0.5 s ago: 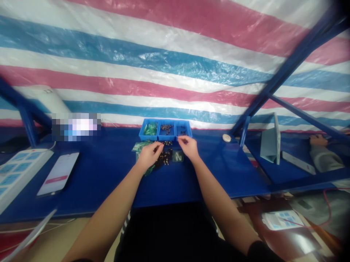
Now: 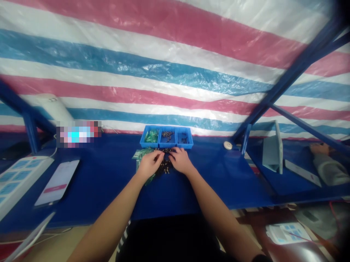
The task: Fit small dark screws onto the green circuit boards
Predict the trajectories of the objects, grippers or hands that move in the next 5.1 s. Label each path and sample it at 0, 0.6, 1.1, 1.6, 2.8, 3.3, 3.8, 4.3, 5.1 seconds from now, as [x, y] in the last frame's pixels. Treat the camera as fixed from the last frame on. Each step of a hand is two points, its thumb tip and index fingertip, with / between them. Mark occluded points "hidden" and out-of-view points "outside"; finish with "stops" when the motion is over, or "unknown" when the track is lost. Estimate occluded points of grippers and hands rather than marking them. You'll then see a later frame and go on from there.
small dark screw: hidden hidden hidden hidden hidden hidden [175, 153] [168, 152] [166, 151]

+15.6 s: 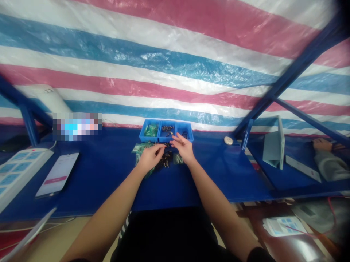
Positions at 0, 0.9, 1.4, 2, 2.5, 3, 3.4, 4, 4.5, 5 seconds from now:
small dark screw: hidden hidden hidden hidden [176, 142] [174, 143] [169, 146] stops
left hand: [163, 150]/[166, 147] [161, 148]/[163, 146] [147, 140]/[146, 133] [152, 143]/[152, 136] [151, 143]/[152, 135] [154, 143]/[155, 137] [167, 150]/[169, 146] stops
right hand: [175, 141]/[175, 136] [178, 146]/[175, 145] [174, 148]/[172, 144] [175, 148]/[173, 146] [178, 144]/[176, 143] [174, 145]/[174, 143] [171, 148]/[172, 144] [168, 151]/[168, 146] stops

